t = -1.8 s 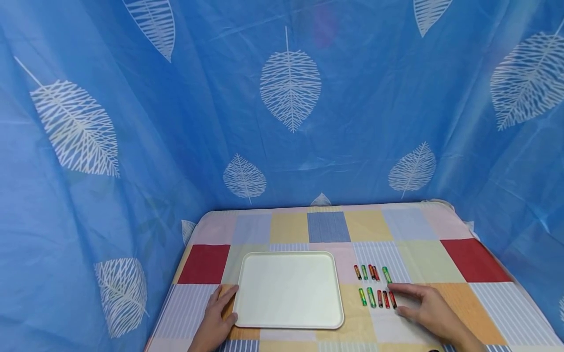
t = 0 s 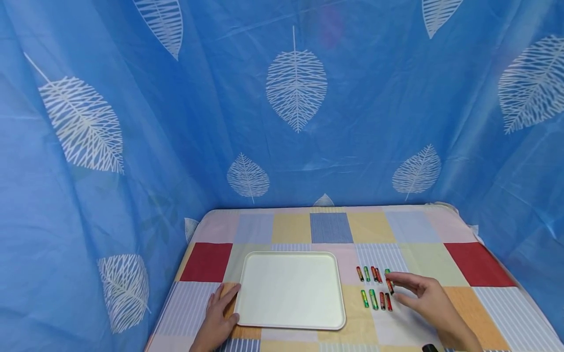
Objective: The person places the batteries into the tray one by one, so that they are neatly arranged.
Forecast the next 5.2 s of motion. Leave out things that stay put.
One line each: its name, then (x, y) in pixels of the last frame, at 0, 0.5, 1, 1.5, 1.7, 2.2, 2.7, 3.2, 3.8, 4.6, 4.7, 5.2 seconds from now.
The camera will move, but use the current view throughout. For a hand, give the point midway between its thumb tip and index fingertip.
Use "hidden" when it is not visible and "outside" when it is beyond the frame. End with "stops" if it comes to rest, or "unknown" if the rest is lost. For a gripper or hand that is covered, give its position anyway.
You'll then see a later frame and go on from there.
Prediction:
red and black battery: (390, 286) (360, 273) (315, 264) (276, 268) (265, 269) (249, 277) (245, 278) stops
right hand: (392, 285) (363, 272) (316, 265) (277, 270) (266, 272) (247, 279) (243, 280) (242, 281) (253, 279) (287, 268) (291, 268) (319, 266)

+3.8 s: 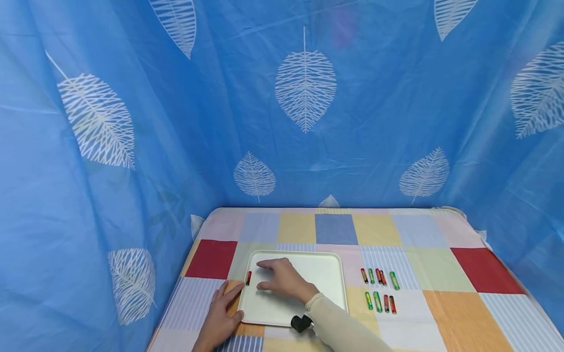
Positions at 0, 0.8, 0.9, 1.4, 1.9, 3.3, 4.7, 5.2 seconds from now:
right hand: (258, 277) (292, 268) (297, 267) (324, 267) (350, 267) (394, 301) (392, 305) (396, 306)

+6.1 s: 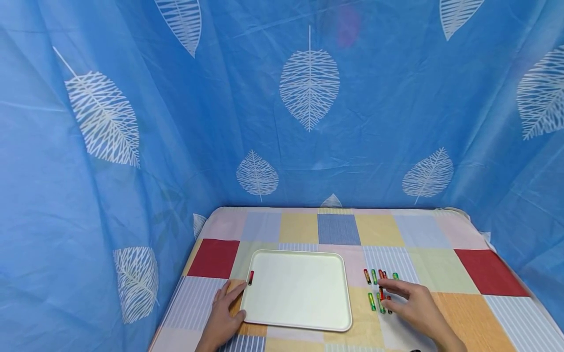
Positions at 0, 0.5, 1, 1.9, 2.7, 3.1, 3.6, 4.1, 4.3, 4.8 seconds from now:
red and black battery: (382, 294) (364, 283) (341, 271) (304, 266) (276, 267) (264, 277) (259, 278) stops
right hand: (382, 295) (364, 283) (342, 273) (304, 266) (275, 269) (263, 278) (256, 281) stops

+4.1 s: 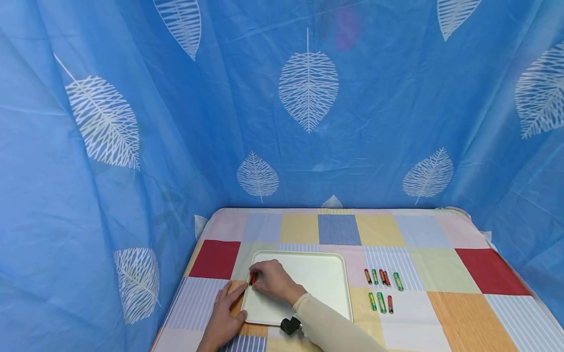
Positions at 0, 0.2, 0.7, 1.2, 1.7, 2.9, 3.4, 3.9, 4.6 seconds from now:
right hand: (253, 281) (252, 280) (253, 279) (261, 277) (274, 275) (312, 271) (329, 269) (344, 269) (373, 280)

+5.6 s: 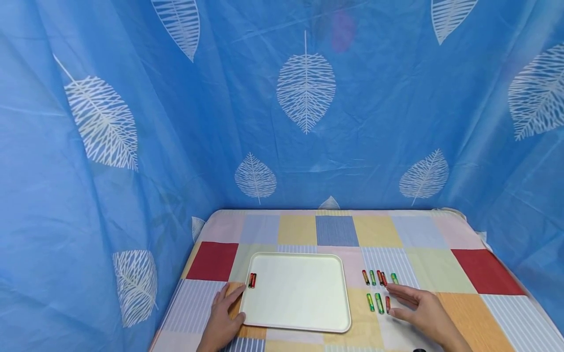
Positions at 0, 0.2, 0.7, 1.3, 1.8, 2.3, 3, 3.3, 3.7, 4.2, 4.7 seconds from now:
red battery: (388, 305) (388, 305) (388, 305) (387, 302) (387, 298) (373, 286) (345, 273) (328, 267) (313, 264) (295, 264) (280, 269)
right hand: (390, 300) (389, 302) (387, 303) (387, 302) (388, 298) (375, 286) (347, 271) (330, 267) (314, 264) (295, 265) (279, 269)

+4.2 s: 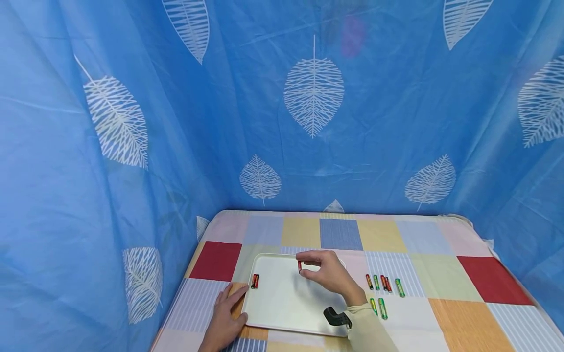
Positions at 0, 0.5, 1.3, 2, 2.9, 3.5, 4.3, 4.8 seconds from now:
red battery: (300, 266) (285, 270) (269, 278) (261, 281) stops
right hand: (299, 266) (283, 270) (267, 277) (260, 283) (260, 279) (274, 278) (305, 269) (332, 269)

